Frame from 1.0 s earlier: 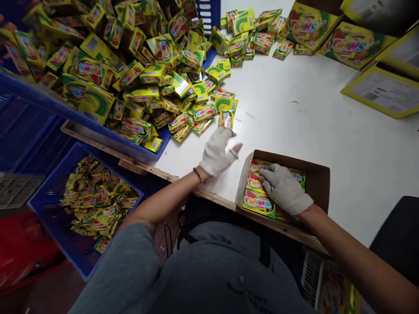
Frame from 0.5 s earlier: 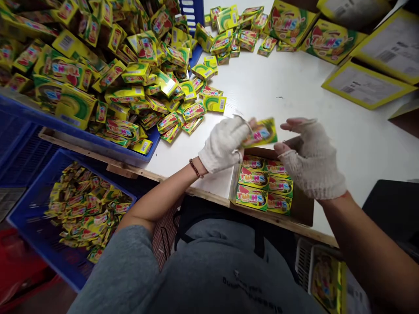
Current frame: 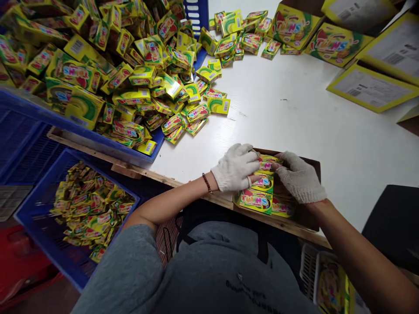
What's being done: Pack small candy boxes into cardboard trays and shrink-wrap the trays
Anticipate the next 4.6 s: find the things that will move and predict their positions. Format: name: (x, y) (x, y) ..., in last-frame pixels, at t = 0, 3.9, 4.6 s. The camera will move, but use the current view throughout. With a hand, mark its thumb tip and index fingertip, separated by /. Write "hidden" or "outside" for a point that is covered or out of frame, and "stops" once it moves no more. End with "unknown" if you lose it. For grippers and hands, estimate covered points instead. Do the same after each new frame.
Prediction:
yellow-green Twins candy box: hidden (177, 132) (278, 163)
left hand: (260, 174)/(255, 165) (180, 141)/(175, 129) (266, 164)/(269, 155)
right hand: (272, 164)/(270, 160) (283, 175)/(285, 179) (286, 159)/(280, 157)

